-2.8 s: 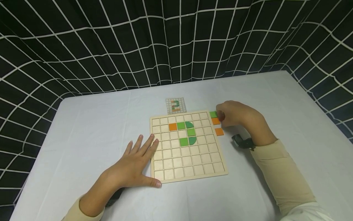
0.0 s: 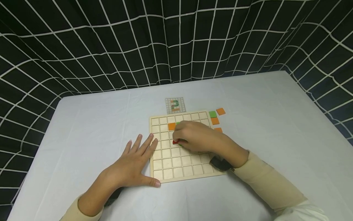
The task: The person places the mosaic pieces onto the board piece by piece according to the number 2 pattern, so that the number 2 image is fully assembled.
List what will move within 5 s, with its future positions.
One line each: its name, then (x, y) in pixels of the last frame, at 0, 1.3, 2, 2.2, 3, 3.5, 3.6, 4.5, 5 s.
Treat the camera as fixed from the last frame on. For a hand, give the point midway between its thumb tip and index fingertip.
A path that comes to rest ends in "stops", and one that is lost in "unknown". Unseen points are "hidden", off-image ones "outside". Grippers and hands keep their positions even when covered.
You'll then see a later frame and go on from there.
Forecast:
light green square tile: (213, 114) (213, 114) (212, 114) (212, 115) (212, 114) (213, 114) (213, 114) (208, 119) (204, 122)
right hand: (180, 144) (189, 146) (217, 116) (218, 117) (217, 117) (218, 117) (218, 117) (212, 122) (210, 127)

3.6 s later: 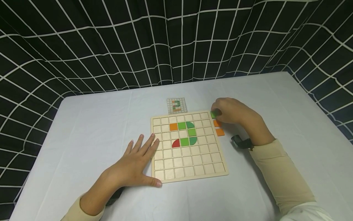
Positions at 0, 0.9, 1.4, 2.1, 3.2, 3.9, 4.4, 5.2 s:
light green square tile: (215, 114) (209, 119) (206, 123) (197, 131) (182, 148) (176, 152) stops
right hand: (220, 118) (214, 122) (211, 127) (203, 134) (188, 149) (181, 153) (182, 153) (224, 130)

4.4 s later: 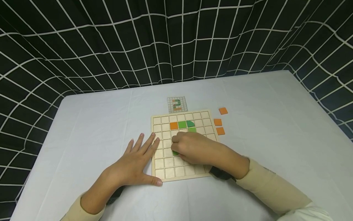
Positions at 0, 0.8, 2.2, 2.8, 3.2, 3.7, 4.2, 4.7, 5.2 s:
orange square tile: (221, 131) hidden (221, 132) (208, 144) (201, 153) (189, 162) (181, 163) (178, 165) (178, 161)
right hand: (182, 153) (224, 130) (227, 135) (214, 145) (205, 153) (196, 162) (188, 164) (184, 165) (200, 144)

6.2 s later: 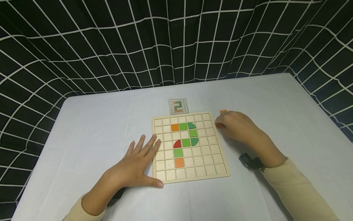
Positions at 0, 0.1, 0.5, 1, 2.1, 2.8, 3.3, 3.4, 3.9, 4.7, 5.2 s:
orange square tile: (219, 125) (219, 125) (218, 127) (215, 131) (204, 144) (195, 159) (190, 163) stops
right hand: (224, 128) (224, 128) (223, 129) (221, 134) (211, 146) (200, 159) (195, 165) (195, 165) (193, 168) (195, 167) (209, 141)

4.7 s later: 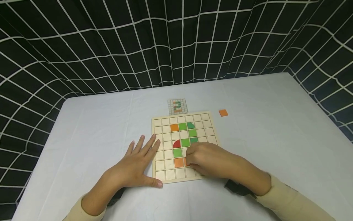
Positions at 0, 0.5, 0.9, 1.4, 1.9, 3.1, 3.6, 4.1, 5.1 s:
orange square tile: (223, 113) (223, 113) (222, 114) (223, 125) (221, 129) hidden hidden (200, 152) (196, 163)
right hand: (194, 167) (208, 141) (228, 119) (229, 129) (224, 129) (207, 134) (202, 142) (203, 153) (205, 163)

